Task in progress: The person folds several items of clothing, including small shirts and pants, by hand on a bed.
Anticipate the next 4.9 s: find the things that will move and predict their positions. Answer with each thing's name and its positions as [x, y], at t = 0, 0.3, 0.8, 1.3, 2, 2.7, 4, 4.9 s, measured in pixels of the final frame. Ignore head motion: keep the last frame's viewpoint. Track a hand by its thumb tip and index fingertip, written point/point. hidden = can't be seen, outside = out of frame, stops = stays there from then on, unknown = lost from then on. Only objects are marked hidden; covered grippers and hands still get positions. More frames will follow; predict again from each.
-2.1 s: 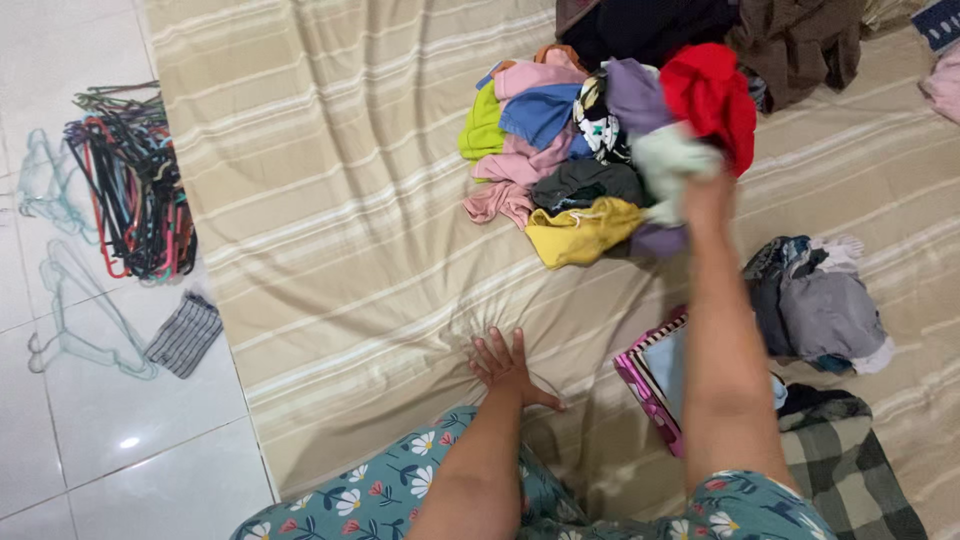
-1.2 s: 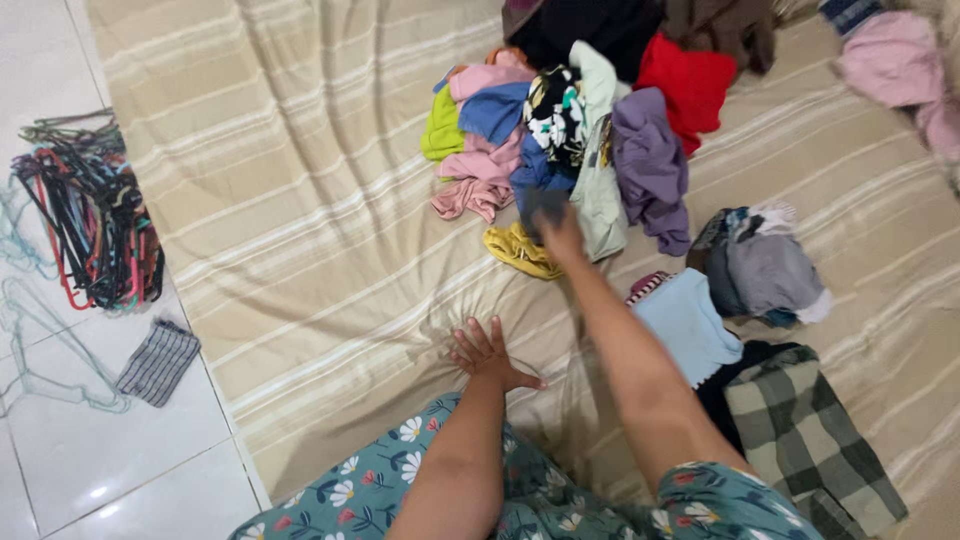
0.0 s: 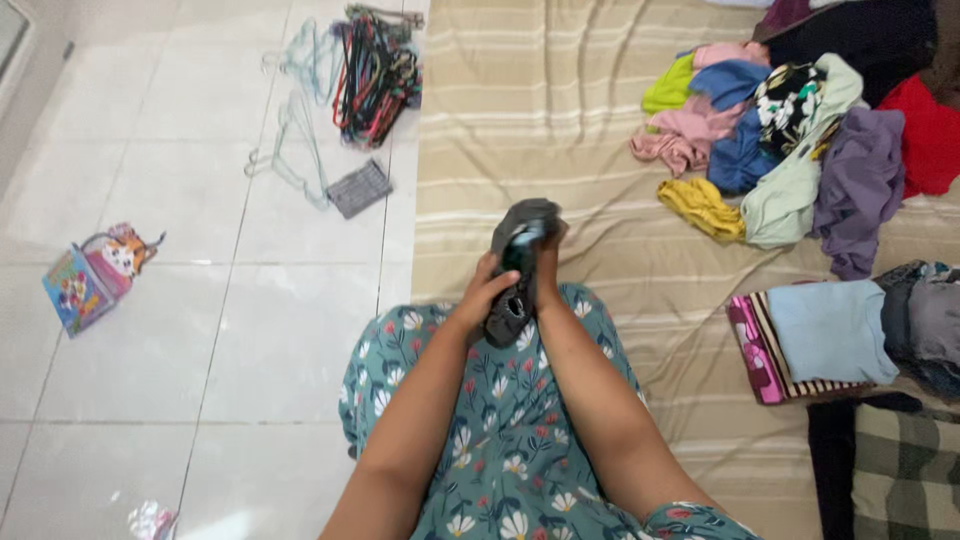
dark green briefs with light blue sides: [521, 267] [493, 238] [502, 266] [510, 236] [510, 250] [467, 233] [518, 247] [502, 233]
left hand: [509, 274]/[497, 253] [487, 243]/[475, 231] [469, 243]/[497, 233] [467, 242]/[475, 240] [457, 240]/[479, 231] [444, 235]/[468, 216] [471, 235]/[484, 235] [463, 242]/[452, 232]
right hand: [546, 231]/[531, 219] [513, 254]/[545, 215] [534, 233]/[521, 229] [542, 240]/[533, 222] [568, 221]/[554, 215] [541, 220]/[516, 220] [572, 235]/[588, 222] [532, 202]/[528, 180]

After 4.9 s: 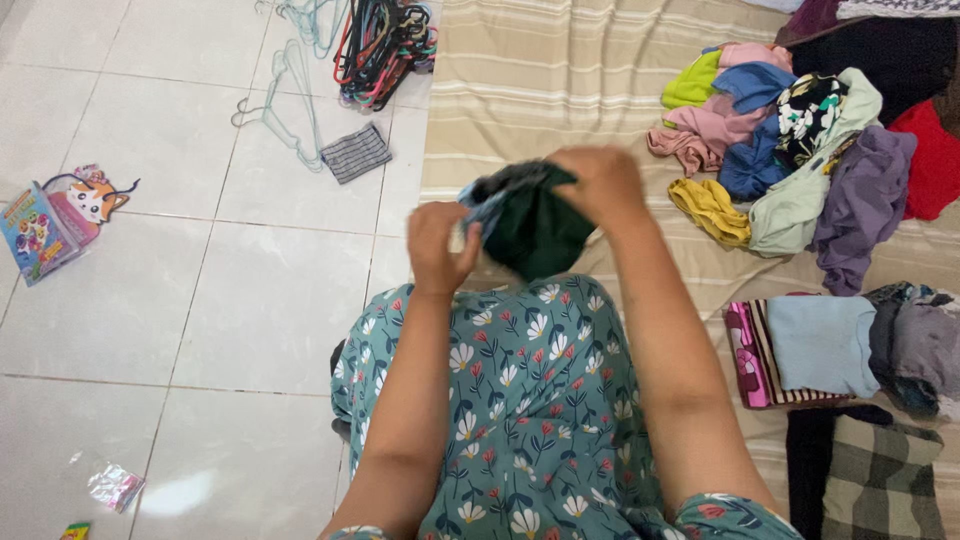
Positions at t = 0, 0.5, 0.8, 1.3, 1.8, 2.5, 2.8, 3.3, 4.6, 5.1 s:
dark green briefs with light blue sides: [528, 219] [508, 195] [510, 188] [519, 169] [544, 171] [507, 205] [508, 206] [500, 195] outside outside
left hand: [475, 223]/[466, 212] [471, 195]/[457, 180] [460, 180]/[461, 149] [483, 181]/[477, 163] [491, 182]/[481, 165] [462, 193]/[449, 185] [506, 228]/[494, 196] [516, 245]/[488, 188] [525, 267]/[520, 209] [509, 267]/[497, 216]
right hand: [550, 188]/[549, 165] [522, 253]/[522, 246] [553, 168]/[534, 145] [576, 194]/[581, 180] [606, 201]/[623, 193] [559, 208]/[567, 209] [545, 207]/[556, 221] [490, 223]/[500, 184] [942, 311]/[914, 289] [930, 390]/[920, 377]

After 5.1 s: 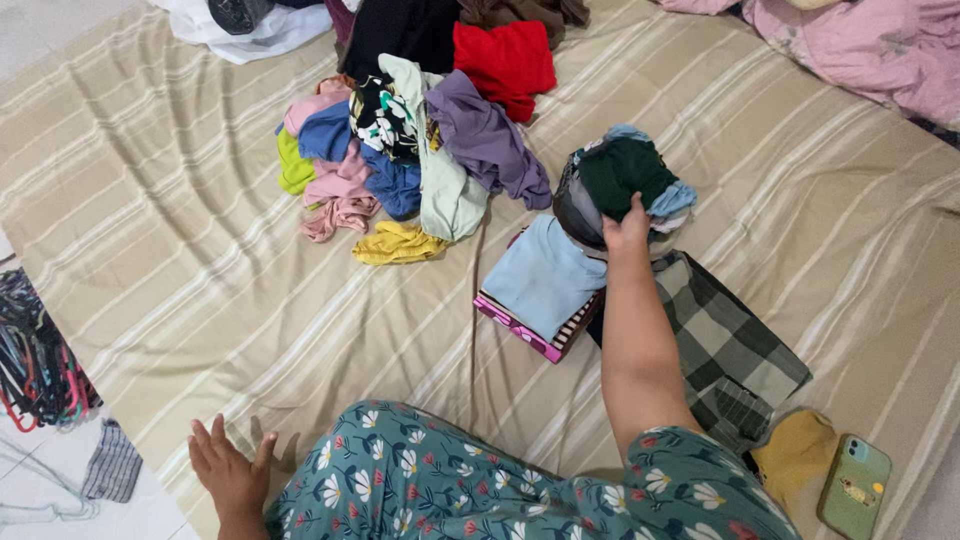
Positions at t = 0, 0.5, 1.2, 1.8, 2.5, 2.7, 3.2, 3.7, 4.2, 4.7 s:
dark green briefs with light blue sides: [627, 175] [615, 173] [611, 187] stops
beige briefs with black sides and gray lining: hidden hidden hidden hidden hidden hidden [382, 195] [372, 244] [353, 244] [382, 249]
pale mint garment: [446, 187] [446, 187] [446, 187] [446, 187] [385, 139] [379, 150] [379, 150] [405, 222] [422, 269] [482, 199]
black floral garment: [384, 116] [384, 116] [384, 116] [384, 116] [382, 186] [369, 196] [411, 178] [418, 232] [408, 188] [447, 84]
salmon pink garment: [338, 218] [338, 218] [338, 218] [338, 218] [354, 286] [339, 360] stops
peach pink garment: [310, 108] [310, 108] [310, 108] [310, 108] [284, 208] [279, 260] stops
blue garment: [360, 156] [360, 156] [360, 156] [360, 156] [367, 235] [414, 303] stops
left hand: [276, 437]/[218, 418] [285, 409]/[225, 391] [430, 360]/[369, 314] [429, 364]/[373, 320] [430, 361]/[376, 319] [428, 357]/[379, 315] [426, 360]/[383, 320] [426, 354]/[389, 318] stops
right hand: [642, 187]/[635, 178] [574, 186]/[610, 146] [540, 197]/[567, 158] [345, 218]/[331, 178] [372, 289]/[367, 269] [378, 250]/[381, 208] [398, 243]/[397, 216] [415, 208]/[422, 222] [429, 181]/[426, 188] [478, 73]/[467, 65]

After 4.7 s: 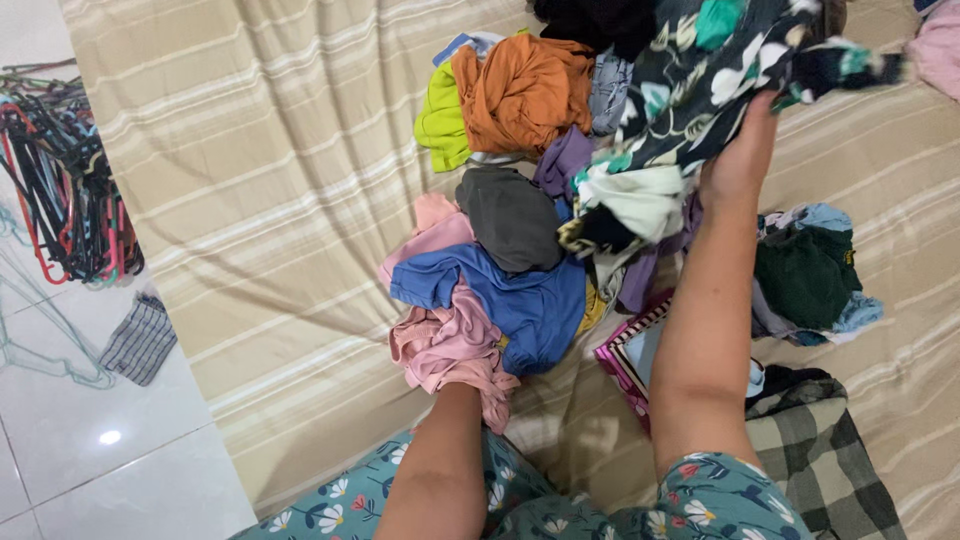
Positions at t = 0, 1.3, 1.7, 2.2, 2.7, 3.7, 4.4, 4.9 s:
beige briefs with black sides and gray lining: [510, 218] [659, 246] [591, 447] [586, 420] [590, 409] [451, 321] [430, 332] [436, 318]
pale mint garment: [633, 202] [688, 276] stops
black floral garment: [713, 83] [622, 253] stops
salmon pink garment: [451, 348] [451, 348] [519, 213] [560, 165] stops
light pink garment: [472, 281] [472, 281] [472, 281] [528, 258] [492, 281] stops
left hand: [517, 341]/[491, 297] [510, 318]/[489, 291] [521, 207]/[497, 175] [425, 292]/[397, 255] [459, 332]/[452, 291] [402, 372]/[361, 341] [339, 350]/[372, 339] [410, 338]/[430, 327]
right hand: [773, 93]/[748, 67] [746, 255]/[710, 232] [615, 407]/[612, 397] [607, 400]/[604, 392] [594, 378]/[591, 369] [491, 327]/[501, 290] [465, 341]/[469, 302] [451, 395]/[434, 363]

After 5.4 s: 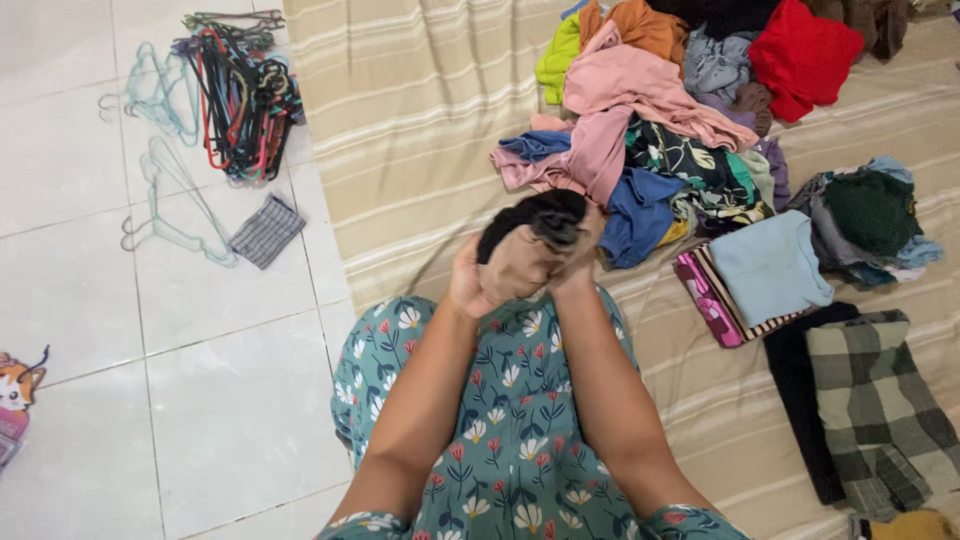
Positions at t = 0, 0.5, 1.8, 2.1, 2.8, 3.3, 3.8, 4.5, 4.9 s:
beige briefs with black sides and gray lining: [533, 245] [549, 197] [529, 258] [556, 219] [575, 311] [557, 307] [641, 256] [555, 326] [564, 323]
left hand: [484, 229]/[521, 224] [481, 231]/[510, 223] [422, 204]/[417, 196] [496, 227]/[511, 226] [525, 346]/[513, 324] [519, 335]/[510, 315] [544, 327]/[555, 294] [565, 376]/[553, 293] [572, 381]/[554, 294]
right hand: [582, 197]/[551, 199] [616, 225]/[593, 205] [585, 236]/[562, 221] [613, 204]/[591, 174] [627, 353]/[616, 331] [601, 318]/[616, 314] [610, 323]/[622, 299] [565, 316]/[587, 275] [587, 331]/[594, 308]

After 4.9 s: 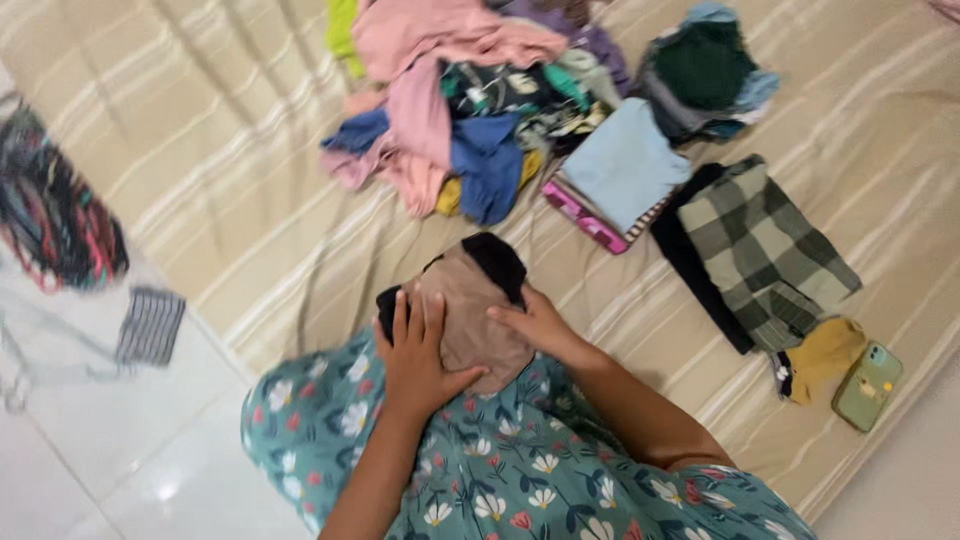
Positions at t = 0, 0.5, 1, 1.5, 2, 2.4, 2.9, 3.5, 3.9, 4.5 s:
beige briefs with black sides and gray lining: [465, 312] [729, 15] [725, 103] [740, 74] stops
white and blue striped briefs: hidden hidden outside outside outside outside outside outside [324, 146] [326, 249]
salmon pink garment: [447, 30] [447, 30] [447, 30] [447, 30] [471, 78] [525, 28] [559, 12] stops
light pink garment: [415, 117] [415, 117] [415, 117] [415, 117] [415, 117] [486, 103] [501, 64] stops
lime green garment: [343, 33] [343, 33] [343, 33] [343, 33] [343, 33] [343, 33] [343, 33] outside [359, 19] [359, 19]
left hand: [488, 370]/[437, 294] [526, 307]/[513, 263] [528, 295]/[518, 263] [533, 293]/[522, 265] [534, 292]/[522, 263] [531, 295]/[520, 273] [531, 298]/[520, 272] [530, 293]/[520, 269] [527, 290]/[524, 271] [345, 276]/[340, 273]
right hand: [493, 308]/[498, 276] [771, 30]/[752, 23] [747, 116]/[773, 152] [665, 39]/[689, 9] [435, 133]/[426, 91] [566, 44]/[556, 33] [406, 86]/[369, 50] [433, 43]/outside [378, 196]/[368, 161] [391, 228]/[389, 218]

